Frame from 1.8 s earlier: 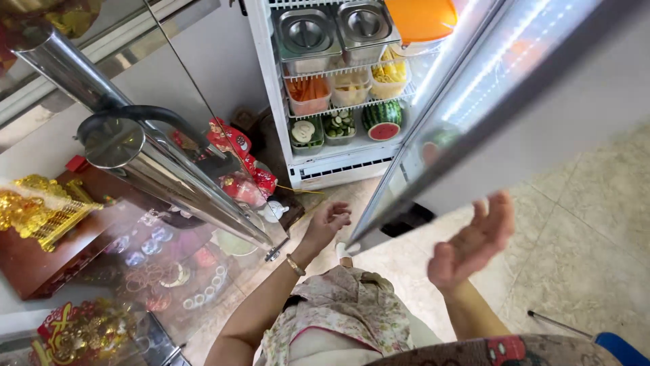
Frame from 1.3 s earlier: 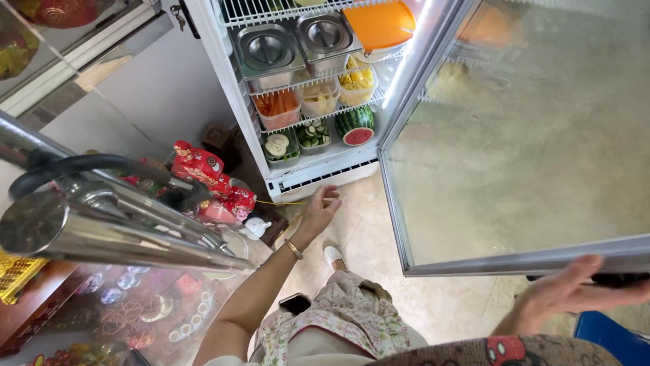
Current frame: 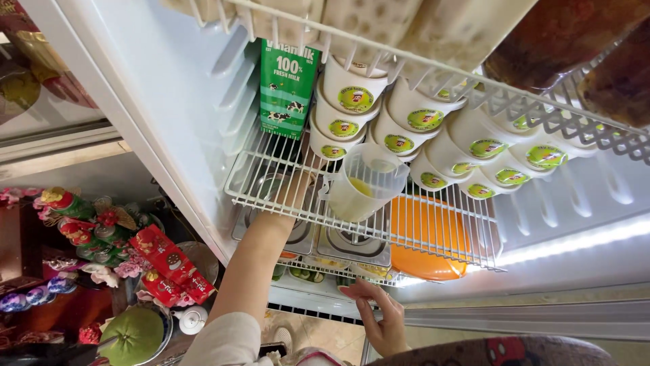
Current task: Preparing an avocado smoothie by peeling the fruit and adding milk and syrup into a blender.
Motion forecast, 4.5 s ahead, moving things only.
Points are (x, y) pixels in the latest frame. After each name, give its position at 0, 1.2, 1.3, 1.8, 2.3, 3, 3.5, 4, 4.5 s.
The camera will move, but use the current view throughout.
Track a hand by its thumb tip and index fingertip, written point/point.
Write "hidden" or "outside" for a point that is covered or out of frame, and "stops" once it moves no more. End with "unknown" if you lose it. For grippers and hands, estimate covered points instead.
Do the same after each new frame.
green avocado: hidden (229, 325) (220, 341) outside hidden hidden hidden hidden hidden
green milk carton: (287, 86) (277, 92) (274, 101) outside outside hidden hidden hidden hidden
left hand: (326, 150)/(315, 133) (211, 303)/(237, 280) (213, 333)/(227, 304) outside unknown
right hand: (359, 299)/(359, 279) (268, 100)/(259, 31) (260, 131)/(255, 77) outside unknown

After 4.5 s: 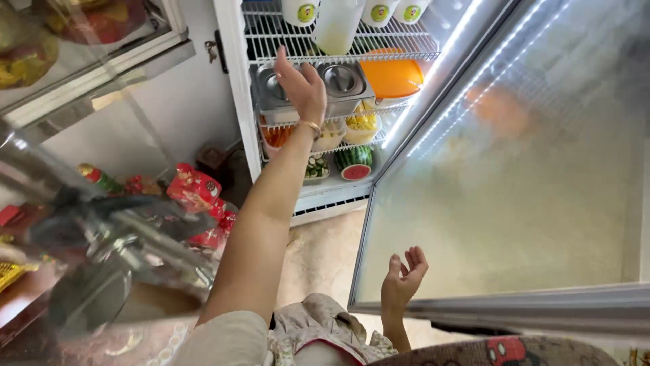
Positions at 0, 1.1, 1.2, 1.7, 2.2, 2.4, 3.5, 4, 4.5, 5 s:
glass refrigerator door: (518, 183) (518, 183) (518, 183) (554, 199) (468, 213) (443, 217) hidden hidden hidden hidden
blue condensed milk carton: hidden outside (298, 4) (354, 160) (307, 335) outside outside outside stops
left hand: (306, 62)/(284, 45) outside outside (350, 149)/(346, 150) (302, 360)/(298, 359) outside unknown
right hand: (393, 253)/(413, 243) (430, 101)/(439, 90) (455, 130)/(466, 119) (628, 275)/outside unknown

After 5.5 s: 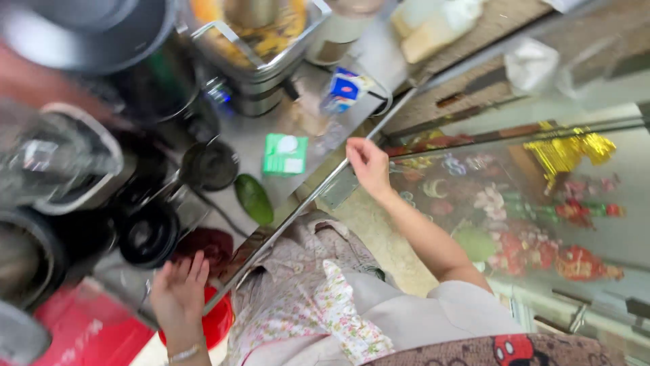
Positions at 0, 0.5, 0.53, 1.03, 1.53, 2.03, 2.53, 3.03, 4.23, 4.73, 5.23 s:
left hand: (166, 264)/(174, 266) (220, 221)/(217, 208) (222, 220)/(220, 208) (240, 202)/(240, 191) (396, 179)/(396, 129) (404, 106)/(392, 77) (369, 95)/(360, 94) (345, 106)/(330, 81) (351, 161)/(352, 133) (264, 161)/(292, 111) (148, 111)/(220, 14)
right hand: (351, 150)/(351, 143) (608, 50)/(618, 50) (597, 56)/(596, 57) (604, 44)/(585, 43) outside (436, 21)/(422, 38) (417, 46)/(416, 36) (366, 103)/(367, 97) (372, 141)/(375, 139) (319, 201)/(328, 194) (296, 183)/(304, 173)

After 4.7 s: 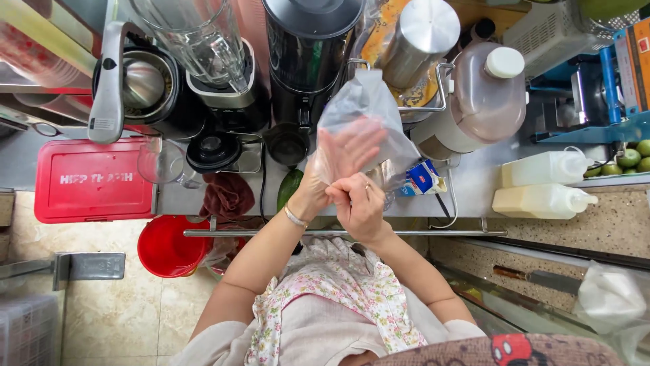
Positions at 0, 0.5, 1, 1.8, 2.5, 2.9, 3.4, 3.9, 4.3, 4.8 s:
left hand: (321, 128)/(367, 119) (290, 29)/(372, 20) (243, 41)/outside (452, 111)/(474, 58) (327, 74)/(344, 39) (302, 102)/(287, 34) (250, 137)/(236, 100) (192, 207)/(190, 199) (208, 202)/(206, 189) (205, 195)/(203, 181)
right hand: (330, 184)/(340, 186) (325, 139)/(336, 140) (305, 164)/(316, 164) (348, 194)/(367, 168) (330, 188)/(336, 171) (309, 217)/(319, 208) (247, 249)/(242, 240) (248, 204)/(245, 193) (263, 127)/(269, 124) (289, 139)/(294, 141)

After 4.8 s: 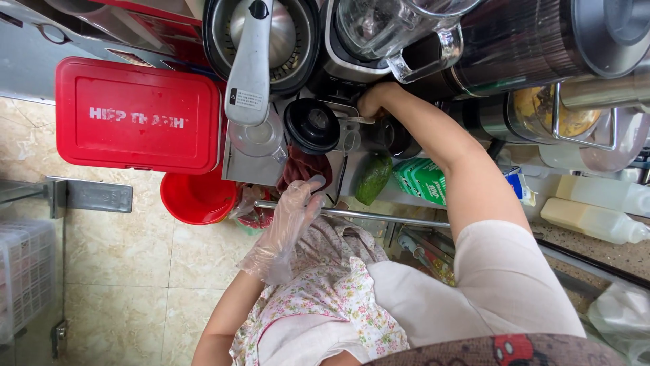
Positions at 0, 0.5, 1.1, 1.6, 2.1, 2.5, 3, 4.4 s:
green avocado: (374, 179) (374, 179) (374, 179) (374, 179) (374, 179) (371, 177) (401, 212) (445, 210)
yellow-handled knife: hidden hidden hidden hidden (395, 112) (423, 194) (435, 258) (457, 238)
left hand: (318, 197)/(317, 181) (326, 187)/(323, 171) (332, 177)/(329, 160) (333, 177)/(329, 161) (342, 190)/(338, 172) (383, 201)/(358, 163) (406, 239)/(412, 216) (454, 262)/(454, 233)
right hand: (372, 119)/(374, 121) (365, 116)/(363, 116) (343, 118)/(358, 118) (335, 116)/(350, 116) (377, 128)/(378, 118) (421, 224)/(423, 194) (434, 251)/(420, 215) (461, 244)/(447, 209)

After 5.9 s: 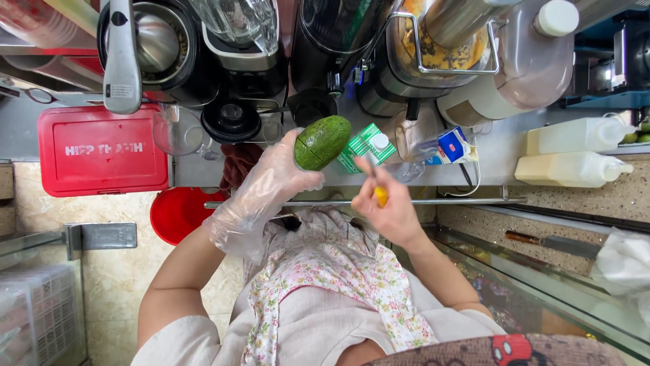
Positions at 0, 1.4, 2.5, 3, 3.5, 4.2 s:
green avocado: (322, 143) (256, 141) (287, 135) (286, 128) (239, 141) (269, 121)
yellow-handled knife: (375, 181) (312, 180) (291, 150) (296, 129) (264, 110) (279, 99)
left hand: (320, 176)/(311, 131) (224, 133)/(272, 121) (248, 113)/(297, 113) (256, 112)/(278, 99) (230, 125)/(229, 104) (230, 114)/(250, 90)
right hand: (352, 190)/(359, 148) (322, 173)/(322, 166) (315, 167)/(313, 139) (312, 151)/(307, 119) (284, 138)/(274, 115) (314, 128)/(296, 108)

